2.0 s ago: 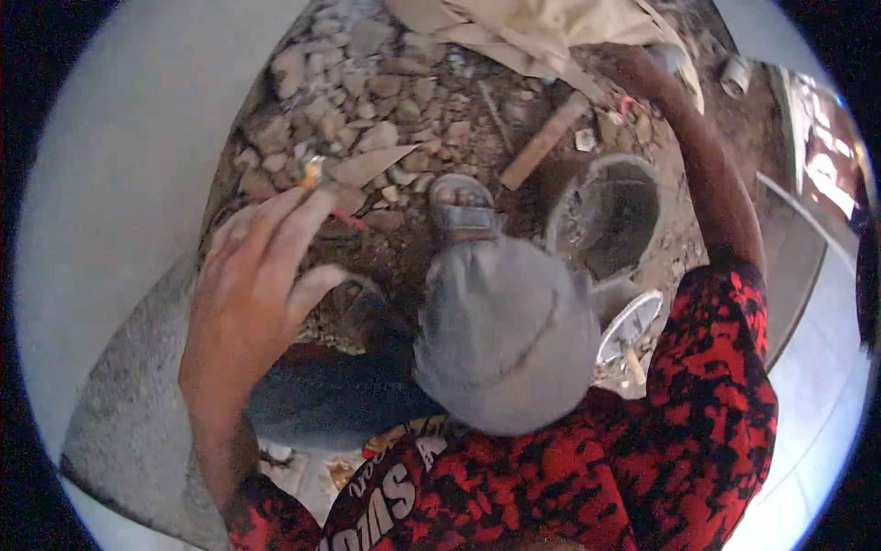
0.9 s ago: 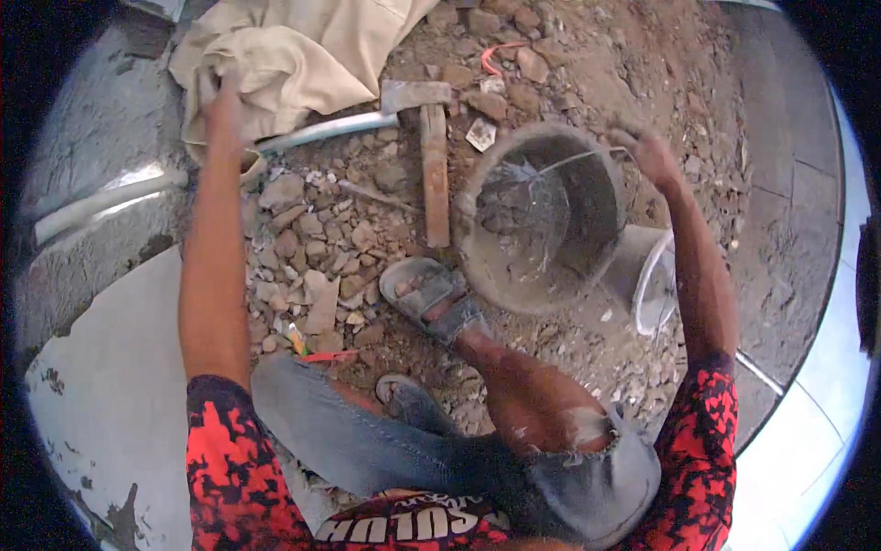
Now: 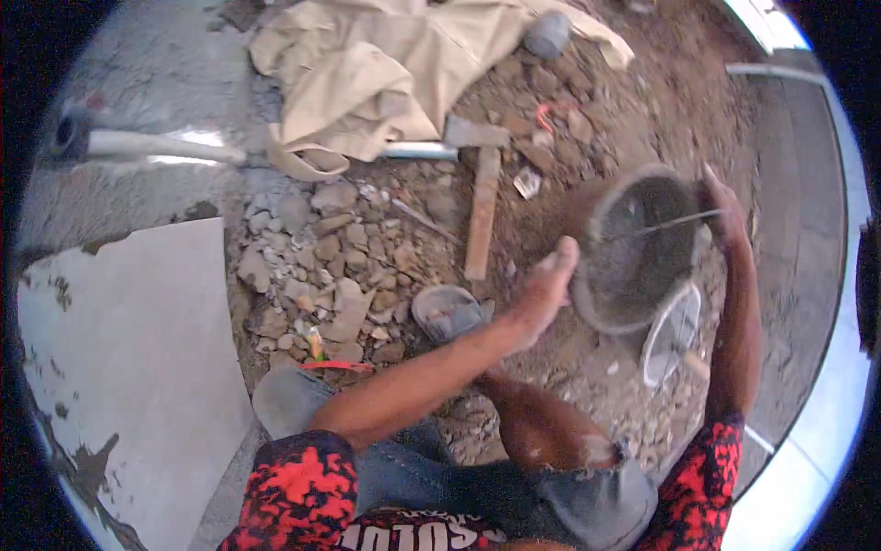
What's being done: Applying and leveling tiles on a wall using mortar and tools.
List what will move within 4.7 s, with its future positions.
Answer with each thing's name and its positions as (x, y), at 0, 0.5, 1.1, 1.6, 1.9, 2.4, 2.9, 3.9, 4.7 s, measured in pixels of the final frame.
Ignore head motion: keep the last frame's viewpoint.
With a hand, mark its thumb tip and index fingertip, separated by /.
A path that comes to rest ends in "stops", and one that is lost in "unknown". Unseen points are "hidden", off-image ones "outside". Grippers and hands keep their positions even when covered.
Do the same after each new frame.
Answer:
wooden-handled hammer: (485, 198) (485, 198) (485, 198) (485, 198) (485, 198) (485, 198) (485, 198) hidden (318, 386)
grey mortar bucket: (636, 248) (638, 230) (638, 230) (638, 230) (638, 230) (638, 230) hidden hidden hidden
left hand: (569, 240)/(575, 252) (512, 233)/(515, 230) (287, 321)/(292, 320) (320, 335)/(318, 331) (328, 320)/(321, 326) (317, 214)/(300, 196) (328, 306)/(331, 295) (288, 388)/(292, 377) (263, 378)/(260, 367)
right hand: (706, 173)/(693, 185) (678, 88)/(679, 79) outside outside outside (319, 151)/(319, 142) (311, 257)/(311, 229) (442, 157)/(450, 122) (340, 348)/(304, 351)

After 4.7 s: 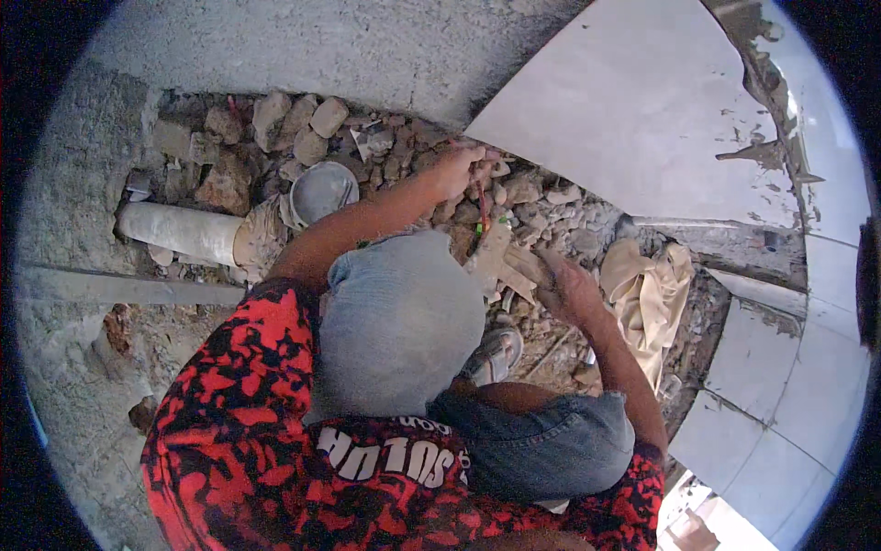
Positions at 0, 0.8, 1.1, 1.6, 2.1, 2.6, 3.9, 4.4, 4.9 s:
wooden-handled hammer: (530, 267) (513, 224) (508, 219) (512, 244) (526, 194) (510, 247) (505, 223) (517, 207) (500, 215)
left hand: (485, 154)/(495, 154) (485, 143)/(490, 148) (491, 141)/(494, 145) (489, 143)/(494, 147) (489, 141)/(497, 144) (489, 141)/(495, 145) (485, 147)/(486, 147) (489, 148)/(488, 148) (468, 147)/(469, 146)
right hand: (542, 291)/(545, 254) (531, 242)/(524, 215) (518, 237)/(518, 212) (517, 244)/(520, 231) (532, 206)/(534, 197) (520, 245)/(524, 237) (519, 231)/(516, 211) (526, 220)/(534, 213) (513, 231)/(515, 221)

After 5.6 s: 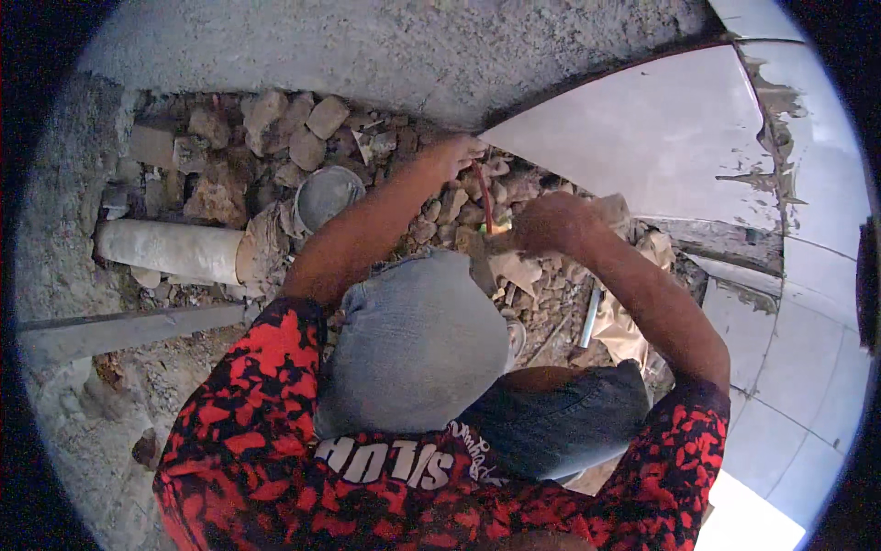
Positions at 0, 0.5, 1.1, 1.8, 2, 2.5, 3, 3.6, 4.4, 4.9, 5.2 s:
wooden-handled hammer: (518, 237) (538, 199) (534, 249) (567, 263) (558, 287) (538, 334) stops
small clear plastic container: hidden hidden hidden hidden hidden (650, 361) (650, 361) (648, 362) (593, 351) (541, 360) (527, 360)
left hand: (480, 140)/(484, 142) (490, 141)/(488, 143) (475, 143)/(468, 139) (487, 150)/(494, 149) (463, 143)/(457, 137) (444, 122)/(435, 127) (456, 126)/(438, 129) (442, 131)/(427, 134) (434, 145)/(432, 153) (410, 156)/(405, 161) (445, 156)/(435, 160)
right hand: (531, 235)/(534, 229) (556, 225)/(556, 201) (533, 265)/(528, 243) (556, 286)/(566, 264) (541, 326)/(550, 322) (643, 353)/(646, 350) (633, 358)/(637, 359) (640, 363)/(642, 363) (577, 372)/(579, 370) (546, 375)/(550, 373) (537, 371)/(539, 371)

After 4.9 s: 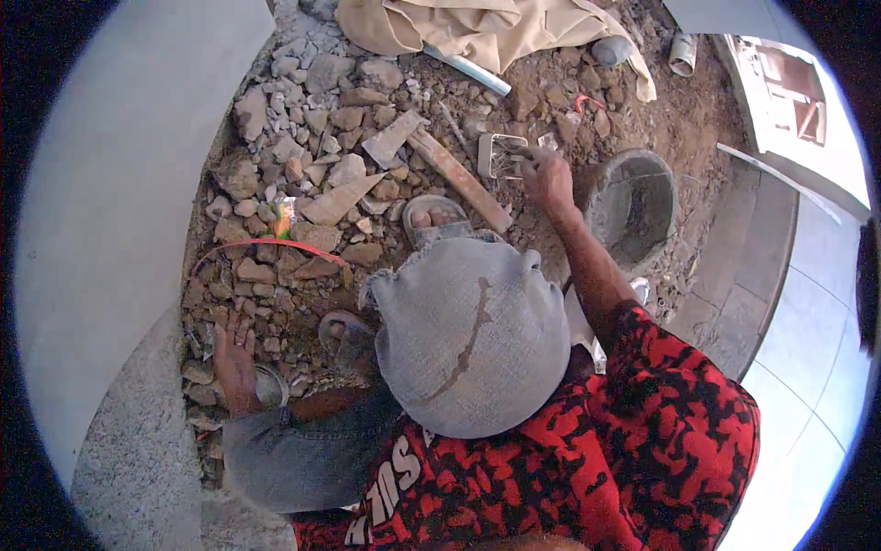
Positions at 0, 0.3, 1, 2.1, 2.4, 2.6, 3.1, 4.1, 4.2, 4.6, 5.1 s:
wooden-handled hammer: (449, 169) (449, 169) (449, 169) (418, 150) (417, 151) (421, 149) (441, 139) (368, 159) (389, 147) (403, 109) outside
left hand: (216, 327)/(225, 310) (208, 307)/(218, 292) (350, 221)/(338, 189) (271, 54)/(281, 50) (267, 58)/(281, 52) (268, 56)/(281, 51) (266, 55)/(278, 49) (265, 63)/(263, 57) (297, 47)/(298, 44) (275, 57)/(274, 53) (268, 58)/(273, 56)
right hand: (523, 165)/(524, 155) (519, 157)/(522, 152) (483, 174)/(479, 161) (422, 168)/(426, 130) (422, 169)/(426, 126) (422, 166)/(429, 122) (430, 133)/(429, 113) (359, 110)/(350, 109) (385, 112)/(378, 112) (408, 60)/(397, 65) outside

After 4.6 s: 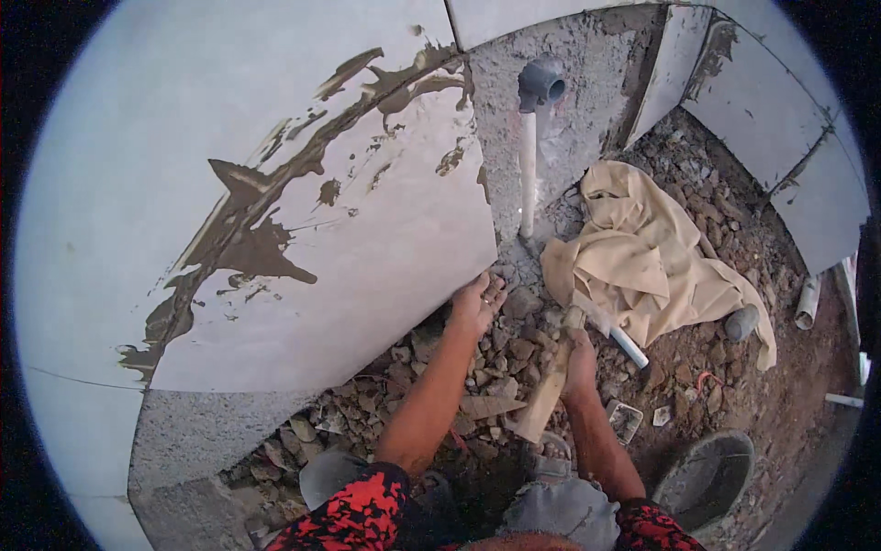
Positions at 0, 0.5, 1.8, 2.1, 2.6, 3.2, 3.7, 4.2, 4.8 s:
wooden-handled hammer: (553, 369) (607, 182) (581, 145) (575, 148) (569, 150) (575, 153) (575, 158) (536, 380) (493, 345)
right hand: (572, 328)/(564, 329) (679, 210)/(661, 189) (639, 159)/(627, 141) (638, 162)/(622, 144) (636, 163)/(616, 147) (635, 159)/(615, 143) (633, 164)/(619, 148) (545, 339)/(547, 332) (508, 309)/(485, 306)

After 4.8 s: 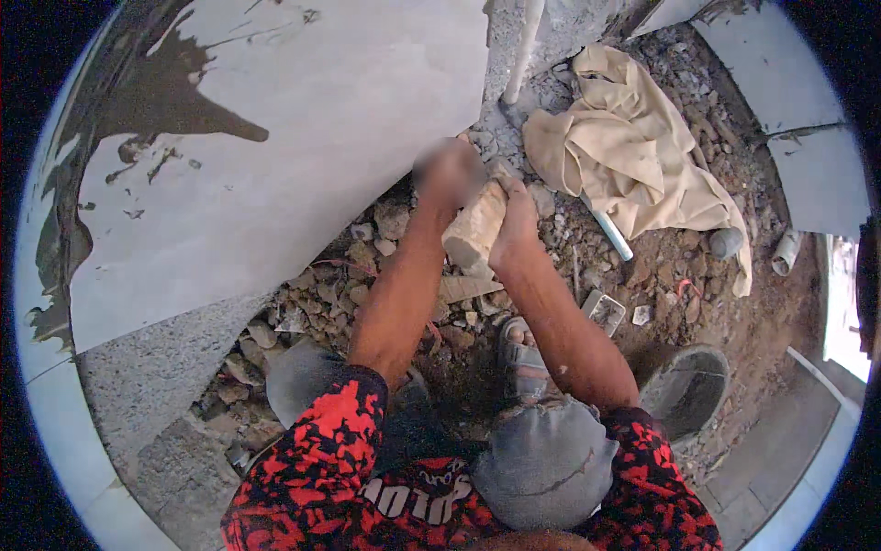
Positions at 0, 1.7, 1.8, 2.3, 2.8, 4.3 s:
wooden-handled hammer: (482, 218) (537, 236) (507, 221) (464, 198) (491, 203) (458, 196)
left hand: (461, 134)/(466, 133) (472, 138)/(478, 141) (474, 139)/(480, 141) (488, 143)/(493, 141) (504, 148)/(513, 155) (484, 158)/(499, 152)
right hand: (502, 176)/(475, 171) (546, 206)/(537, 212) (505, 194)/(497, 199) (474, 176)/(470, 173) (502, 190)/(497, 183) (472, 177)/(464, 175)

